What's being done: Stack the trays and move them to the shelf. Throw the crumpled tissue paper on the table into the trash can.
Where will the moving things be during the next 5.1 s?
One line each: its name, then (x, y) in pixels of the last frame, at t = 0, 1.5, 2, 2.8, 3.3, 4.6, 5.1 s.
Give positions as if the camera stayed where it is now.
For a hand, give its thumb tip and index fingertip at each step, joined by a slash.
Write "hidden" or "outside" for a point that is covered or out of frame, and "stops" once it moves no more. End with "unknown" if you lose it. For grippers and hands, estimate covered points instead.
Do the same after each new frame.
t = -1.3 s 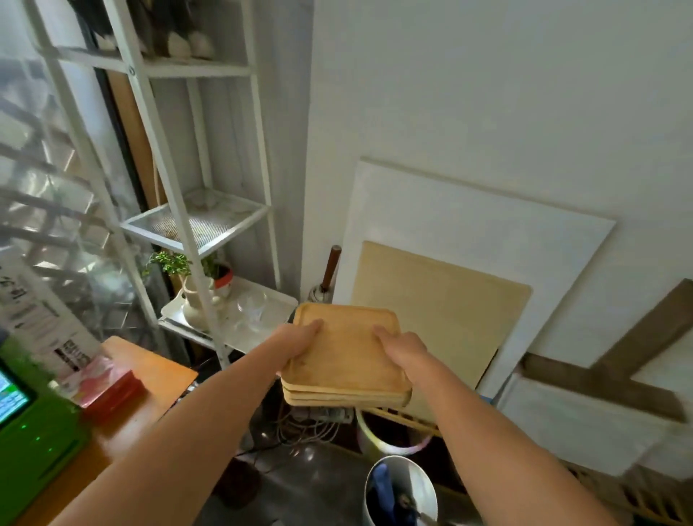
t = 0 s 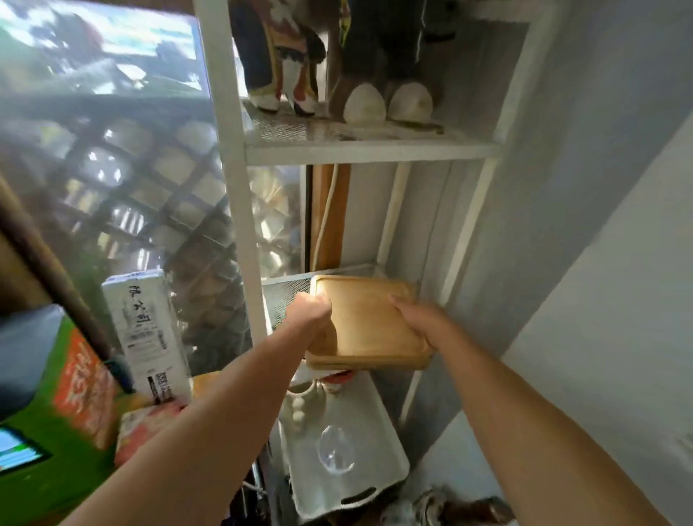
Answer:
stack of wooden trays: (366, 321) (342, 302) (342, 302) (292, 377) hidden hidden hidden
left hand: (319, 297)/(317, 313) (289, 296)/(287, 310) (294, 310)/(294, 319) outside unknown
right hand: (388, 291)/(410, 307) (367, 277)/(371, 291) (370, 285)/(377, 297) outside outside outside outside

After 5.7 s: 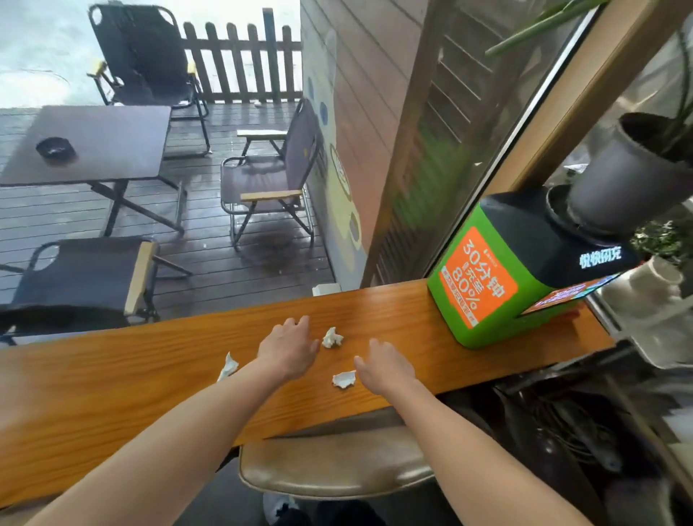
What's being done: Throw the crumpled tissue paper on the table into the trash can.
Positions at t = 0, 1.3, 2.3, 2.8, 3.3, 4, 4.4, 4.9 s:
long twisted white tissue: (227, 368) (227, 368) (235, 367) (222, 372) hidden hidden (537, 428) hidden
crumpled white tissue ball: (332, 338) (320, 356) hidden hidden hidden hidden hidden hidden
small flat white tissue scrap: (344, 379) (347, 373) (325, 360) (315, 354) hidden hidden (576, 464) (573, 482)
left hand: (320, 334)/(310, 320) (312, 350)/(316, 348) (242, 373)/(226, 355) (237, 369)/(234, 370) (264, 358)/(253, 381) (404, 355)/(419, 352) (548, 442)/(558, 433) (557, 464)/(567, 446)
right hand: (357, 351)/(370, 348) (351, 370)/(348, 370) (291, 360)/(301, 342) (316, 366)/(309, 361) (325, 357)/(327, 360) (437, 370)/(451, 366) (563, 454)/(575, 456) (569, 480)/(574, 470)

